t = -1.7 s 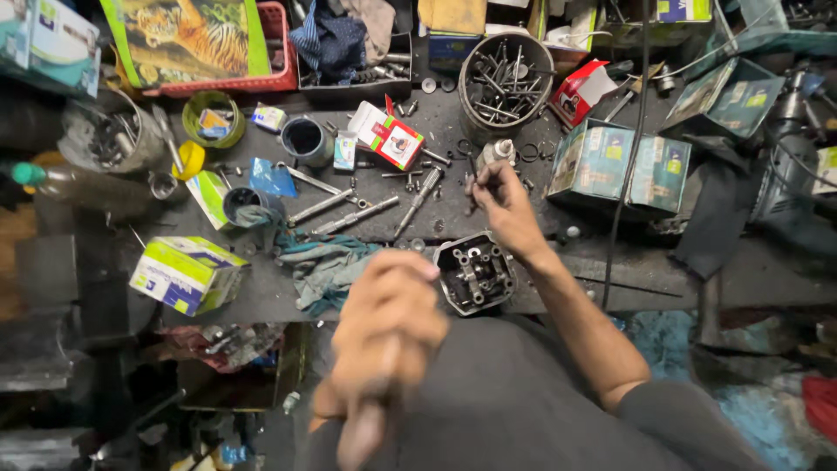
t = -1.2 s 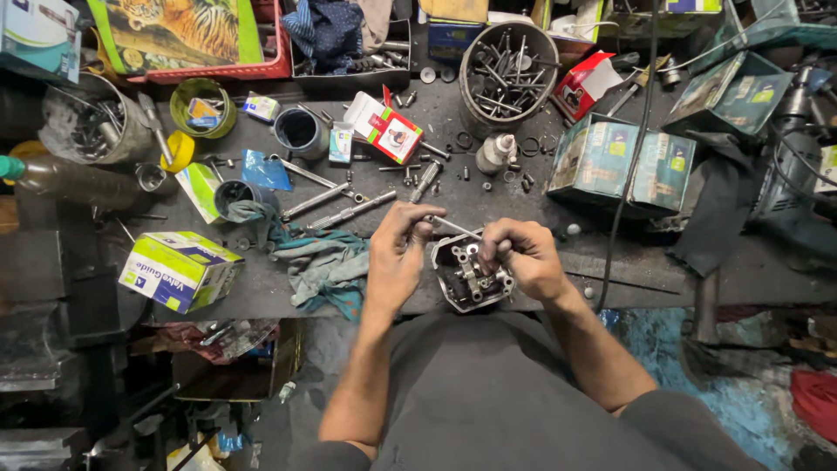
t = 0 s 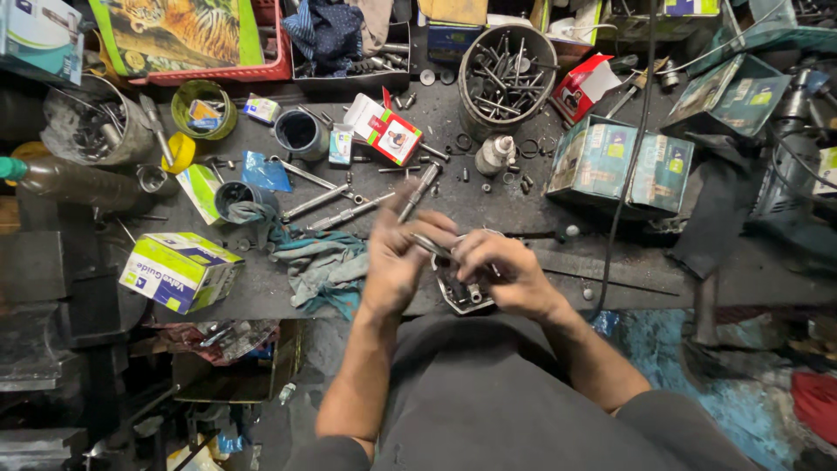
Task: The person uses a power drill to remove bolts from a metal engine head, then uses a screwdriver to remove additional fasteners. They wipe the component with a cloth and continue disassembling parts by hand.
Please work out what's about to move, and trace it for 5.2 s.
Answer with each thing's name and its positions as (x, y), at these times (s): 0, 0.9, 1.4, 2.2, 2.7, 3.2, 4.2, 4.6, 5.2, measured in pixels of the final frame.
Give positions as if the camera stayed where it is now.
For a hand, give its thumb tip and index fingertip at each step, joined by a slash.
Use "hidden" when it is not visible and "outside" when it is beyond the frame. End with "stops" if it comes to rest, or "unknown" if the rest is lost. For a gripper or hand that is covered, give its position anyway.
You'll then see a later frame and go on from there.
thin steel engine valve: (451, 256) (480, 198) (497, 166) (476, 243) (480, 253) hidden hidden (489, 230) (476, 240)
small metal valve guide tube: (426, 245) (469, 260) (459, 249) (449, 238) (440, 240) (429, 241) (443, 232) (448, 229) (446, 239)
left hand: (428, 239)/(403, 180) (459, 273)/(479, 230) (416, 359)/(417, 355) (451, 243)/(454, 235) (444, 257)/(458, 233) (436, 242)/(426, 212) (398, 258)/(411, 240) (449, 237)/(458, 229) (438, 247)/(455, 228)
right hand: (474, 281)/(466, 274) (486, 272)/(507, 231) (498, 188)/(498, 184) (511, 245)/(513, 259) (509, 257)/(501, 264) (493, 286)/(465, 279) (468, 214)/(461, 202) (526, 223)/(517, 244) (502, 229)/(503, 251)

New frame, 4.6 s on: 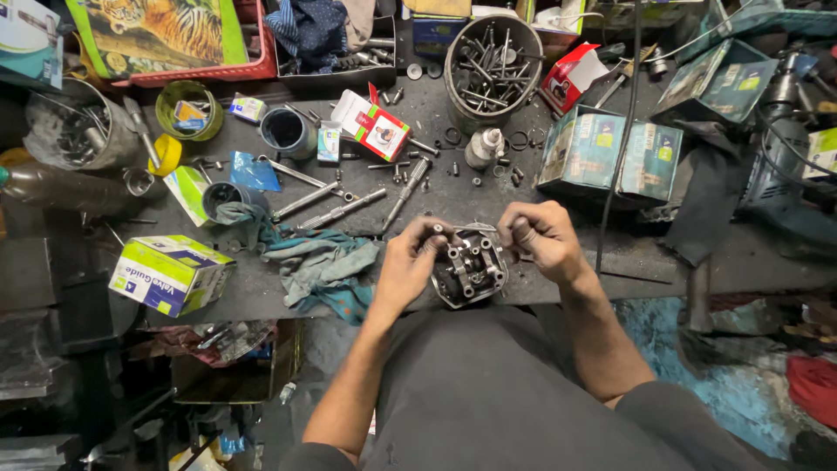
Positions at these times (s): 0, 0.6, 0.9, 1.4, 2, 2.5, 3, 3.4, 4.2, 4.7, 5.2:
thin steel engine valve: (481, 229) (468, 239) (446, 230) (446, 238) (455, 196) (463, 161) (469, 192) (457, 183) stops
small metal valve guide tube: (439, 229) (438, 240) (413, 215) (426, 218) (459, 275) hidden hidden hidden (370, 245) (373, 258) (393, 247)
small metal valve guide tube: hidden hidden hidden hidden hidden hidden hidden hidden (523, 196) (492, 216) (484, 225)
left hand: (441, 237)/(450, 229) (430, 248)/(446, 228) (421, 223)/(415, 208) (421, 219)/(431, 197) (458, 278)/(469, 250) (449, 352)/(443, 308) (444, 278)/(441, 272) (448, 279)/(448, 260) (388, 234)/(380, 223) (390, 242)/(381, 235) (406, 239)/(400, 231)
right hand: (517, 222)/(510, 243) (494, 229)/(495, 250) (476, 248)/(468, 257) (469, 263)/(456, 262) (460, 250)/(485, 239) (460, 176)/(464, 159) (473, 190)/(474, 178) (475, 189)/(475, 175) (518, 206)/(515, 194) (504, 219)/(504, 208) (497, 231)/(490, 221)

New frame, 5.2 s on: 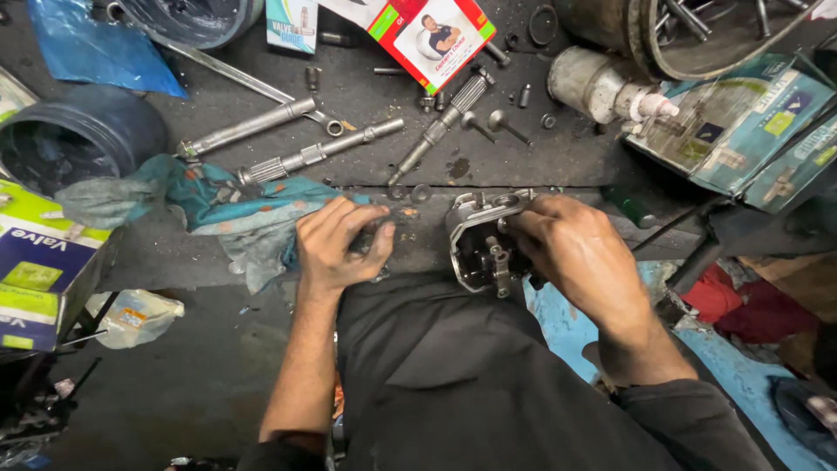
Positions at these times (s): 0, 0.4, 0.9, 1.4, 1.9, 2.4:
metal engine cylinder head: (492, 242) (492, 242) (463, 267) (453, 243) (472, 229) (472, 229)
small metal valve guide tube: (365, 235) (378, 229) (359, 237) (342, 244) (327, 251) (343, 229)
small metal valve guide tube: (506, 225) (516, 236) (510, 303) (471, 224) (480, 222) hidden
left hand: (387, 219)/(379, 213) (401, 210)/(397, 208) (462, 263)/(446, 245) (476, 340)/(410, 274) (351, 236)/(340, 212) (364, 222)/(358, 208)
right hand: (522, 244)/(516, 220) (531, 249)/(533, 230) (516, 300)/(508, 300) (472, 235)/(476, 221) (487, 235)/(479, 216) (489, 221)/(491, 199)

